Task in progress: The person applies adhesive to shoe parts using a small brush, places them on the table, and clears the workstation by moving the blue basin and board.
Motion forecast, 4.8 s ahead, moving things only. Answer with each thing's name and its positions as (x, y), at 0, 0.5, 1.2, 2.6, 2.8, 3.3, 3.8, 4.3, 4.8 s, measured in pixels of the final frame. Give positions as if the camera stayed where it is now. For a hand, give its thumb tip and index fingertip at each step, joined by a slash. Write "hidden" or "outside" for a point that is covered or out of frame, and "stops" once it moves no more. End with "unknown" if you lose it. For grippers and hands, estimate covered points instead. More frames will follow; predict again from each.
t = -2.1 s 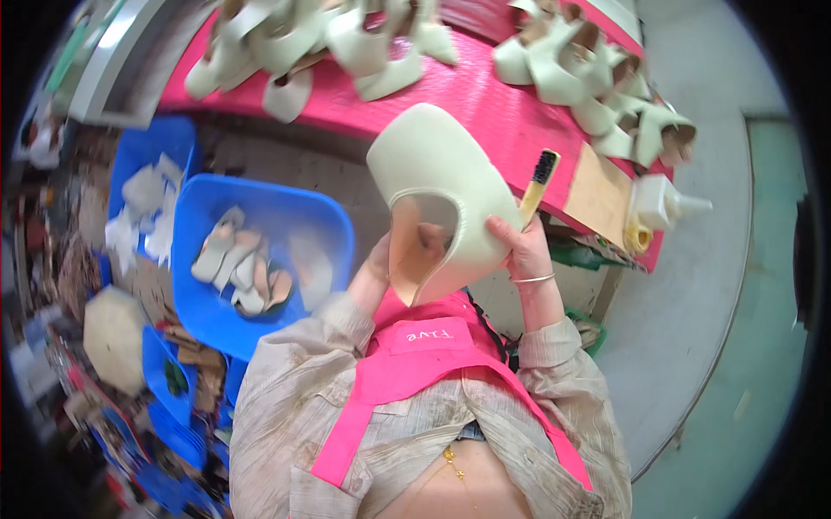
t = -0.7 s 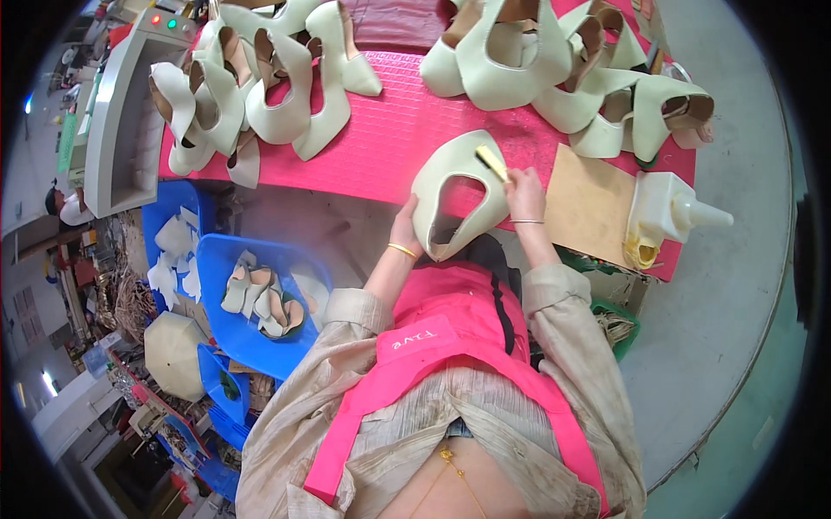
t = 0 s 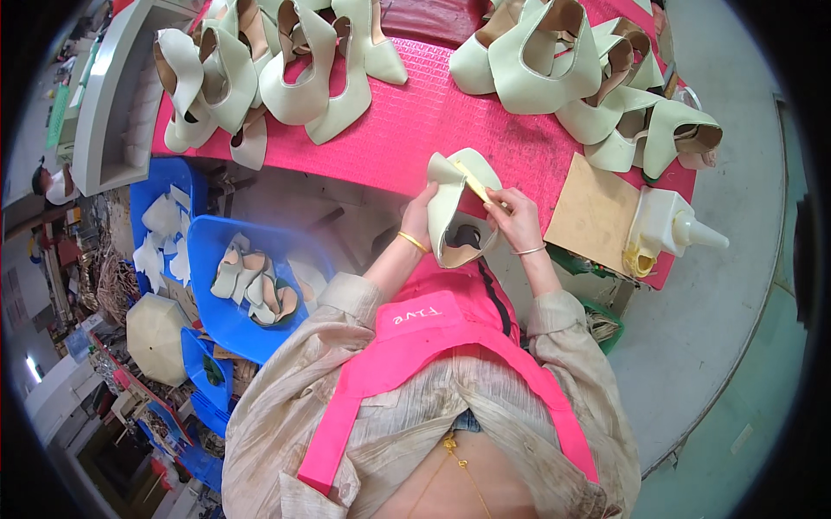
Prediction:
small wooden glue brush: (478, 187) (492, 205) (620, 266) (519, 222) (488, 214) (501, 143) (484, 174) (505, 230) (477, 231)
pale green shoe upper: (460, 205) (467, 205) (456, 196) (478, 179) (463, 173) (444, 182) (456, 189) (471, 200) (434, 188)
left hand: (434, 182)/(448, 188) (444, 180)/(466, 182) (409, 145)/(444, 143) (447, 139)/(476, 136) (425, 124)/(453, 121) (449, 191)/(461, 179) (440, 166)/(453, 171) (463, 157)/(472, 165) (413, 168)/(428, 170)
right hand: (489, 208)/(490, 195) (509, 223)/(509, 208) (622, 292)/(628, 283) (535, 245)/(533, 228) (511, 232)/(509, 217) (502, 167)/(502, 154) (509, 197)/(505, 180) (523, 254)/(525, 239) (499, 244)/(496, 230)

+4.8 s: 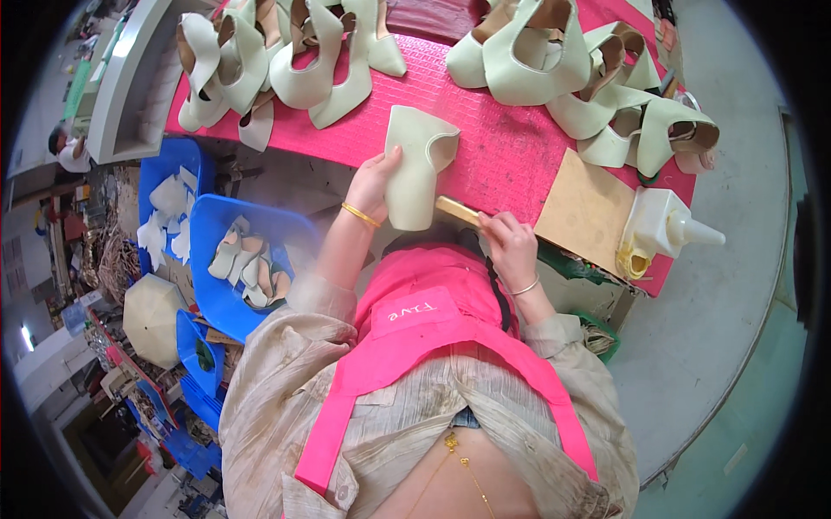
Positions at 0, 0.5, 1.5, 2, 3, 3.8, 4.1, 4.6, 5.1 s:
small wooden glue brush: (461, 211) (438, 141) (603, 213) (505, 170) (323, 229) (532, 207) (533, 246) (631, 271) (615, 273)
pale green shoe upper: (418, 165) (395, 149) (653, 83) (650, 89) stops
pale green shoe upper: (300, 261) (300, 261) (300, 261) (300, 261) (340, 246) (455, 209) (453, 250) (493, 211) (459, 172)
left hand: (400, 146)/(416, 151) (370, 126)/(397, 131) (628, 85)/(630, 94) (355, 201)/(364, 193) (269, 277)/(294, 286) (416, 275)/(410, 228) (430, 276)/(439, 267) (511, 201)/(510, 203) (450, 149)/(456, 151)
right hand: (483, 226)/(480, 211) (460, 166)/(461, 146) (609, 236)/(614, 225) (520, 193)/(518, 177) (313, 264)/(312, 260) (482, 208)/(507, 197) (508, 269)/(539, 241) (628, 278)/(635, 276) (612, 296)/(620, 285)

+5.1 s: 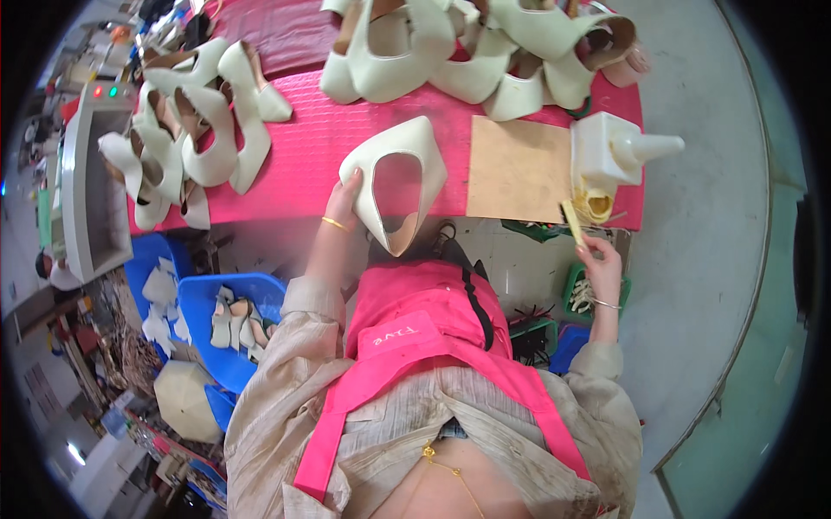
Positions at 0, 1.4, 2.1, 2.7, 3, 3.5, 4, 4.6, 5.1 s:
small wooden glue brush: (574, 226) (391, 181) (597, 213) (450, 160) (450, 204) (394, 130) (392, 202) (370, 192) (401, 154)
pale green shoe upper: (395, 179) (378, 186) (361, 207) (359, 200) (290, 205) (277, 182) (293, 180) (323, 212) (347, 194)
left hand: (356, 169)/(366, 167) (348, 160)/(376, 165) (308, 188)/(335, 175) (408, 220)/(371, 155) (338, 203)/(307, 156) (306, 166)/(299, 133) (286, 143)/(307, 128) (319, 181)/(333, 168) (346, 156)/(365, 149)
right hand: (579, 251)/(585, 237) (423, 211)/(416, 198) (602, 229)/(607, 224) (487, 189)/(481, 160) (485, 225)/(477, 203) (421, 156)/(414, 144) (408, 207)/(403, 192) (390, 204)/(387, 189) (429, 182)/(422, 167)

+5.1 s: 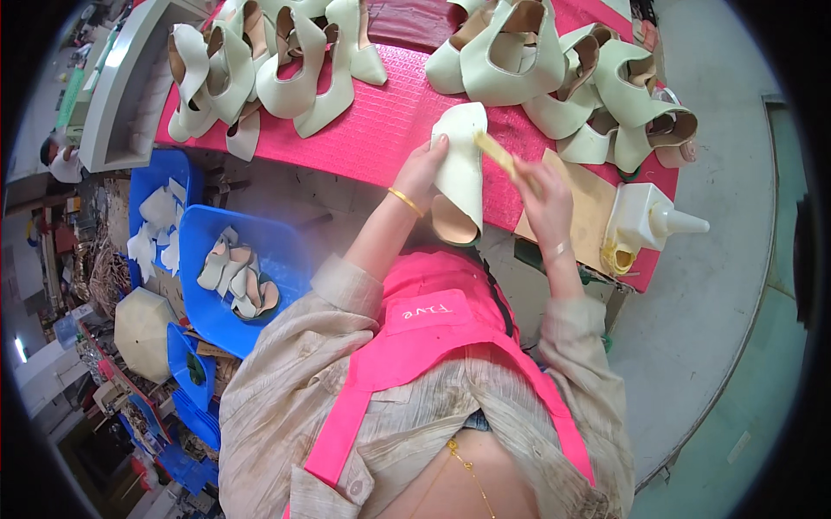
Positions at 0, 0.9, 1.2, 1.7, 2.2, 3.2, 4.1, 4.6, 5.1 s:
small wooden glue brush: (499, 156) (446, 175) (537, 218) (554, 282) (426, 204) (413, 244) (624, 268) (507, 185) (490, 187)
pale green shoe upper: (457, 169) (451, 158) (516, 106) (607, 88) stops
pale green shoe upper: hidden hidden hidden hidden hidden (224, 286) (509, 199) (469, 193) (466, 195)
left hand: (445, 138)/(459, 139) (404, 143)/(422, 146) (465, 84)/(489, 82) (548, 83)/(561, 94) (274, 251)/(273, 245) (207, 290)/(211, 274) (491, 179)/(496, 184) (445, 168)/(449, 176) (445, 174)/(454, 181)
right hand: (513, 188)/(512, 174) (466, 197)/(465, 182) (541, 241)/(547, 230) (553, 302)/(561, 292) (438, 222)/(438, 209) (421, 267)/(428, 253) (623, 286)/(630, 277) (517, 210)/(522, 197) (499, 204)/(501, 191)

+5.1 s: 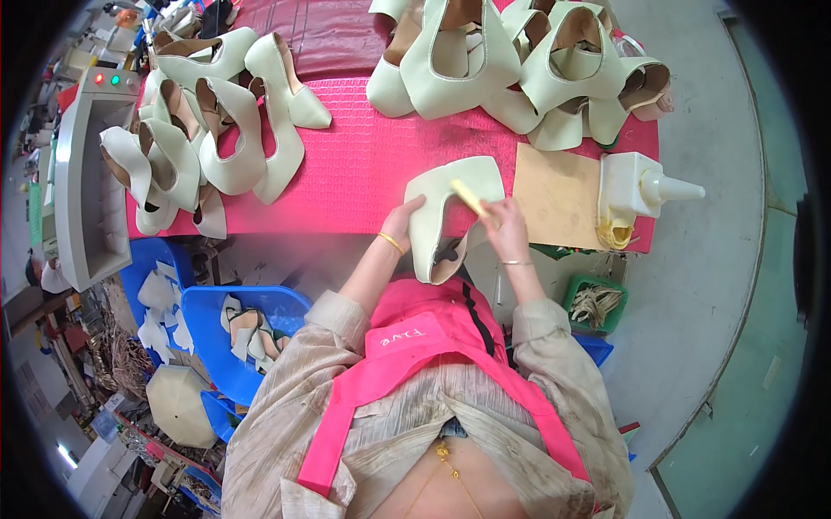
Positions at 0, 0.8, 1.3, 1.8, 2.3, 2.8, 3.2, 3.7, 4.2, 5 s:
small wooden glue brush: (471, 200) (516, 289) (621, 245) (548, 255) (488, 260) (493, 251) (470, 215) (447, 168) (421, 193) (437, 231)
pale green shoe upper: (449, 211) (446, 216) (462, 248) (497, 265) (423, 270) (413, 255) (398, 217) (404, 207) (390, 229) (411, 247)
left hand: (423, 198)/(433, 200) (411, 182)/(429, 184) (407, 226)/(436, 220) (493, 269)/(491, 235) (425, 257)/(422, 222) (403, 235)/(398, 196) (352, 181)/(375, 164) (358, 154)/(389, 144) (382, 223)/(396, 211) (392, 221)/(413, 216)
right hand: (484, 215)/(484, 200) (538, 307)/(537, 293) (622, 263)/(627, 254) (571, 274)/(572, 254) (523, 260)/(511, 244) (521, 254)/(512, 237) (487, 229)/(479, 225) (456, 195)/(446, 179) (446, 203)/(442, 192) (455, 243)/(455, 228)

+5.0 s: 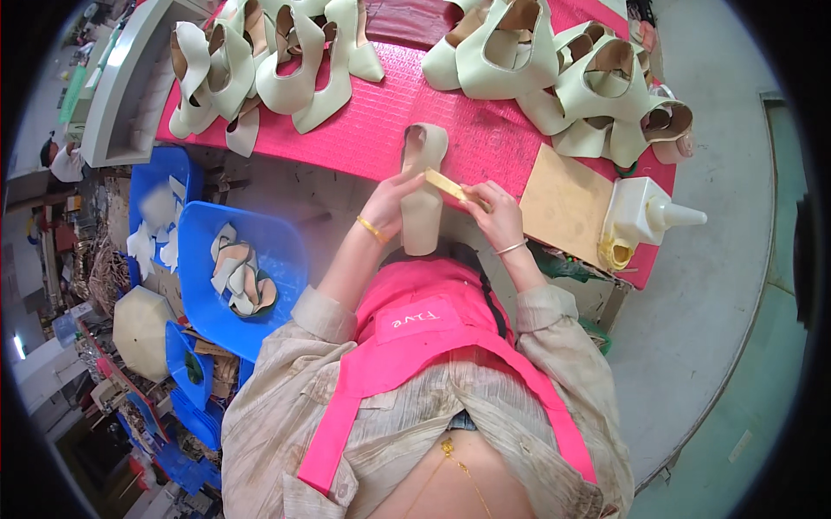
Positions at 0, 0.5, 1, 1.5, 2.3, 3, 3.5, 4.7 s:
small wooden glue brush: (449, 188) (440, 194) (493, 155) (469, 158) (367, 235) (314, 269) (484, 250) (531, 197)
pale green shoe upper: (422, 188) (417, 190) outside outside outside stops
pale green shoe upper: hidden hidden hidden hidden (248, 293) (181, 270) (206, 252) (460, 182)
left hand: (410, 166)/(430, 171) (386, 156)/(405, 157) outside (384, 7)/(391, 18) (243, 279)/(241, 276) (185, 301)/(181, 293) (193, 258)/(206, 243) (424, 167)/(439, 168)
right hand: (463, 202)/(466, 190) (454, 213)/(456, 199) (500, 174)/(504, 163) (478, 175)/(483, 162) (380, 243)/(375, 231) (324, 279)/(321, 266) (483, 277)/(492, 264) (535, 222)/(540, 214)

